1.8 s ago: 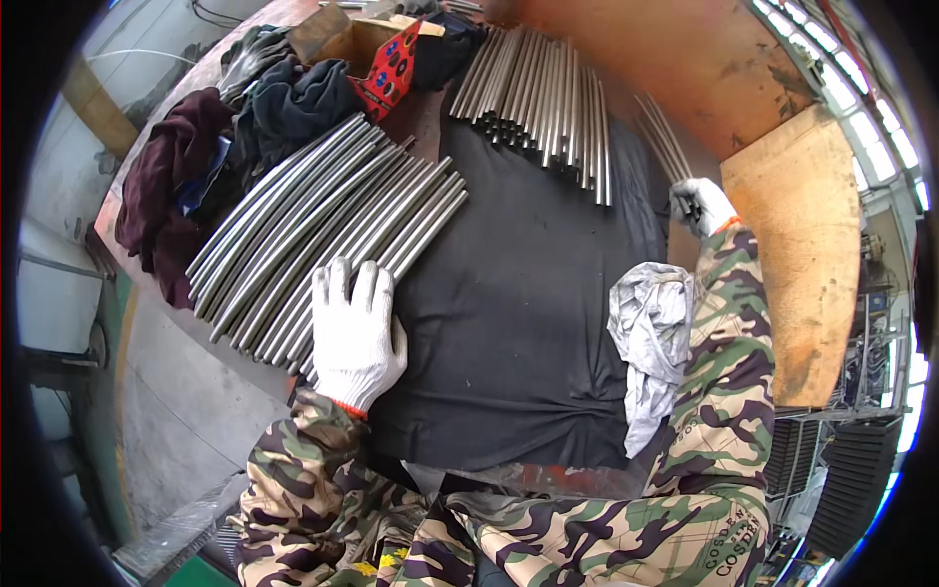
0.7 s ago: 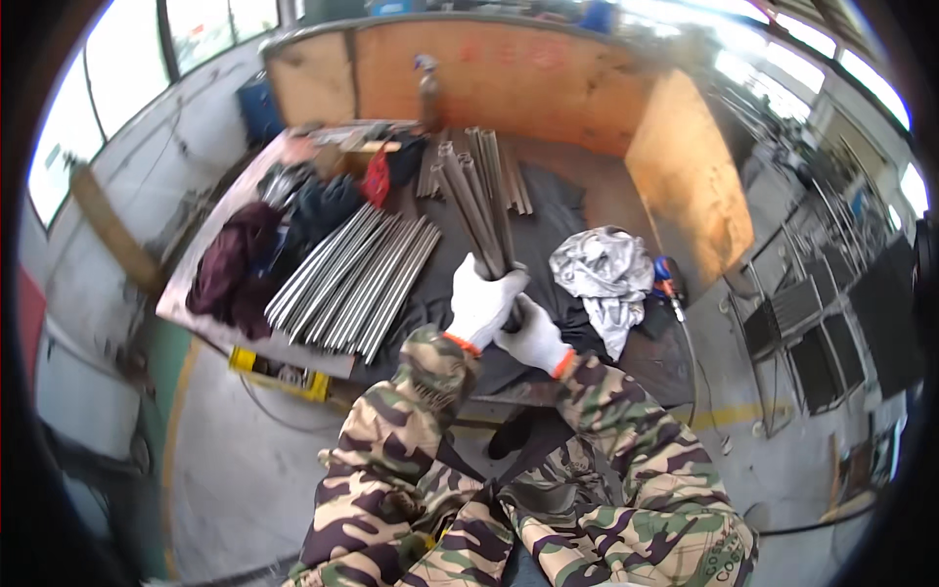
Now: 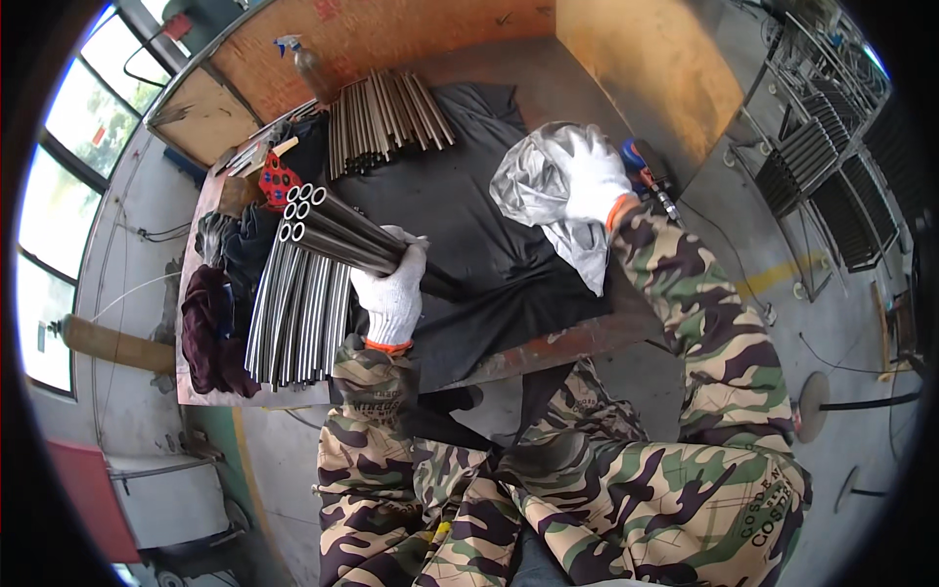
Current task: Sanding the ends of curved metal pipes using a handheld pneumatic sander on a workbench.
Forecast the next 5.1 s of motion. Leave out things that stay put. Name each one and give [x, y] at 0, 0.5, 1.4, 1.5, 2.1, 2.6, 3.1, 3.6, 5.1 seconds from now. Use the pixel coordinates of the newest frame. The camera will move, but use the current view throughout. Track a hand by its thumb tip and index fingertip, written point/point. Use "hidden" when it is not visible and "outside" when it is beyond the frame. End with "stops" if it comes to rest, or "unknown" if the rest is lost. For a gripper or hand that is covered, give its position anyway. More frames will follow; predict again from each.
bundle of dull metal pipes: [364, 247] [365, 258] [401, 209] [405, 203] [432, 198] [408, 205] [359, 247] [346, 249] [467, 275]
crumpled light grey rag: [549, 188] [570, 114] [583, 132] stops
black cloth sheet: [469, 235] [469, 235] [474, 268] [482, 265] [467, 277] [471, 262] [485, 262] [487, 266] [463, 232]
left hand: [416, 247]/[401, 233] [421, 263]/[407, 251] [443, 250]/[433, 245] [438, 252]/[423, 249] [450, 254]/[434, 244] [438, 250]/[425, 244] [414, 263]/[402, 254] [410, 266]/[396, 255] [405, 284]/[400, 272]
right hand: [565, 198]/[549, 140] [592, 82]/[587, 56] [595, 230]/[599, 215] [567, 230]/[584, 211] [609, 243]/[608, 219] [566, 301]/[559, 265] [543, 375]/[529, 329] [616, 321]/[618, 289] [544, 264]/[529, 246]

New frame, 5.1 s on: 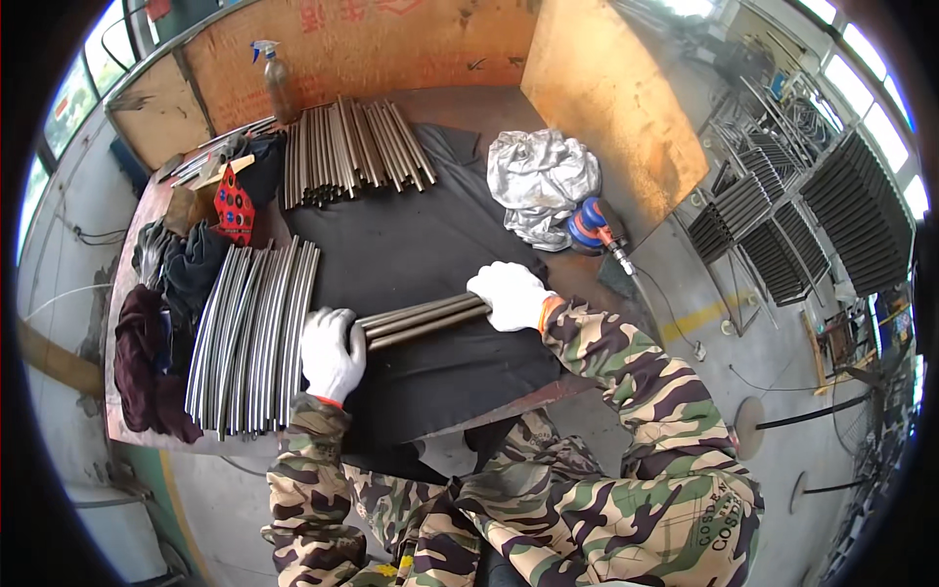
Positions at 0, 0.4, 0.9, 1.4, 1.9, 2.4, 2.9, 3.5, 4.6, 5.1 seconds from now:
blue and orange pneumatic sander: [591, 226] [591, 226] [591, 226] [591, 226] [591, 225] [600, 221] [561, 268] [501, 291] [496, 288] [500, 281]
left hand: [355, 326]/[349, 313] [369, 347]/[341, 310] [379, 359]/[342, 311] [377, 363]/[343, 305] [377, 363]/[349, 307] [401, 343]/[365, 299] [403, 320]/[372, 295] [412, 294]/[379, 265] [408, 313]/[381, 275] [417, 317]/[390, 284]
right hand: [493, 309]/[479, 291] [474, 331]/[472, 278] [462, 332]/[464, 279] [489, 279]/[485, 251] [594, 234]/[598, 210] [586, 202]/[602, 193] [552, 264]/[557, 237] [480, 285]/[487, 263] [487, 279]/[493, 257] [486, 266]/[492, 250]

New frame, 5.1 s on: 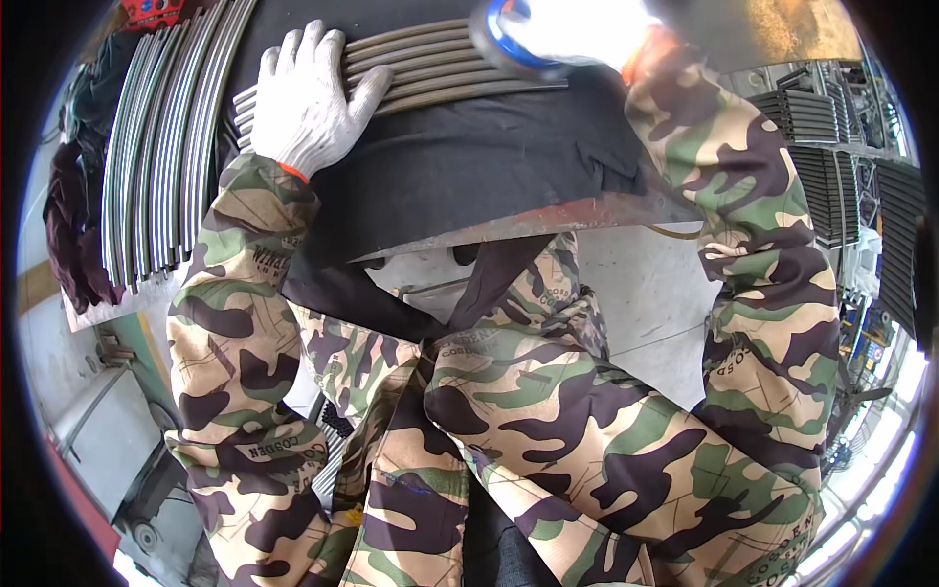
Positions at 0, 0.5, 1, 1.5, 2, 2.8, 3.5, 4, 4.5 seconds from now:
bundle of dull metal pipes: [403, 68] [400, 60] [409, 53] [401, 61] [408, 82] [409, 61] [380, 73] [382, 88] [374, 98]
blue and orange pneumatic sander: [519, 32] [514, 41] [520, 50] [522, 37] [525, 41] [523, 53] [526, 27] [538, 61] [529, 58]
left hand: [373, 71]/[336, 26] [369, 55]/[336, 7] [381, 55]/outside [383, 51]/[356, 11] [393, 88]/[367, 31] [386, 54]/[354, 10] [392, 58]/[352, 15] [406, 78]/[361, 27] [399, 84]/[355, 32]
right hand: outside [507, 4]/outside [516, 18]/outside outside [514, 1]/outside [519, 25]/[535, 0] [518, 3]/outside [531, 42]/[537, 19] [524, 38]/[530, 15]

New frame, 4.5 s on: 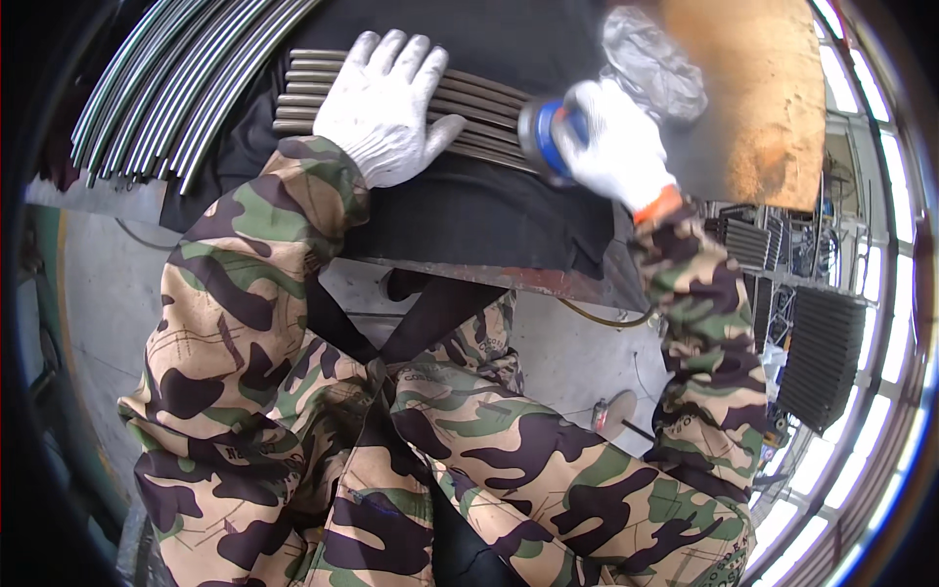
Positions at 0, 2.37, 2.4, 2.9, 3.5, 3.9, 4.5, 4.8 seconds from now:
bundle of dull metal pipes: [437, 112] [457, 107] [448, 103] [408, 100] stops
blue and orange pneumatic sander: [558, 138] [585, 89] [588, 85] [588, 113] [561, 130] [556, 128] [567, 134] [564, 134]
left hand: [445, 110]/[437, 44] [448, 91]/[452, 37] [449, 94]/[457, 40] [592, 199]/[581, 180] [564, 193]/[556, 188] [556, 194]/[550, 188] [561, 197]/[558, 194] [560, 197]/[559, 193]
right hand: [562, 121]/[574, 104] [593, 66]/[605, 58] [613, 64]/[623, 61] [608, 92]/[617, 79] [574, 117]/[595, 104] [568, 114]/[584, 108] [588, 124]/[596, 112] [586, 123]/[594, 111]

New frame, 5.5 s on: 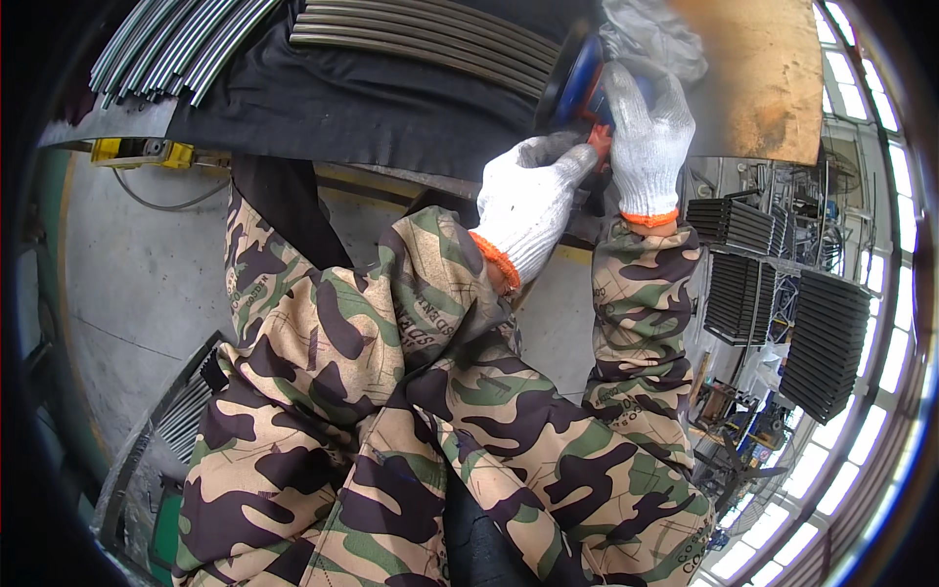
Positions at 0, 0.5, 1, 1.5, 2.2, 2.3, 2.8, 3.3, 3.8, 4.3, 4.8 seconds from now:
bundle of dull metal pipes: [428, 31] [428, 31] [470, 42] [480, 51] [488, 47] [486, 45] [487, 47] [480, 45] [483, 56] [488, 52] [491, 58]
blue and orange pneumatic sander: [582, 82] [608, 82] [582, 92] [572, 82] [584, 71] [568, 84] [549, 61] [548, 55] [540, 91] [572, 73] [565, 99]
left hand: [599, 138]/[583, 150] [513, 115]/[517, 77] [479, 28]/outside [469, 44]/outside [465, 36]/outside [465, 37]/outside [471, 31]/outside [455, 18]/outside [459, 35]/outside [455, 30]/outside [447, 32]/outside
right hand: [603, 70]/[620, 66] [629, 57]/[637, 55] [586, 68]/[600, 56] [585, 49]/[600, 46] [597, 38]/[611, 30] [584, 58]/[598, 49] [568, 33]/[580, 27] [562, 26]/[575, 21] [558, 63]/[575, 55] [587, 37]/[604, 34] [581, 78]/[594, 65]

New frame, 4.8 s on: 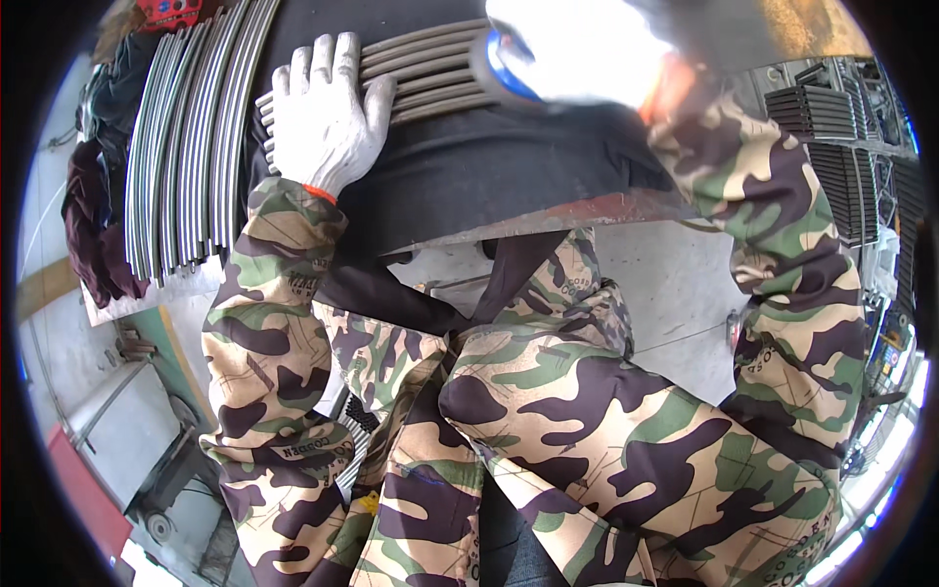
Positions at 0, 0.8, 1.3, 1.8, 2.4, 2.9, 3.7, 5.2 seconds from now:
bundle of dull metal pipes: [423, 73] [420, 74] [418, 78] [422, 78] [423, 72] [429, 63] [425, 69] [456, 74]
blue and orange pneumatic sander: [514, 65] [518, 52] [474, 40] [498, 69] [489, 65] [532, 37] [532, 52] [536, 7]
left hand: [376, 74]/[347, 33] [372, 84]/[341, 45] [386, 84]/[352, 39] [393, 83]/[357, 41] [386, 78]/[353, 37] [388, 65]/[354, 24] [385, 73]/[353, 32] [430, 59]/[393, 17]
right hand: [511, 35]/[517, 12] [514, 27]/[520, 6] [466, 8]/outside [497, 45]/[503, 23] [487, 40]/[496, 19] [524, 4]/outside [523, 27]/[532, 4] outside

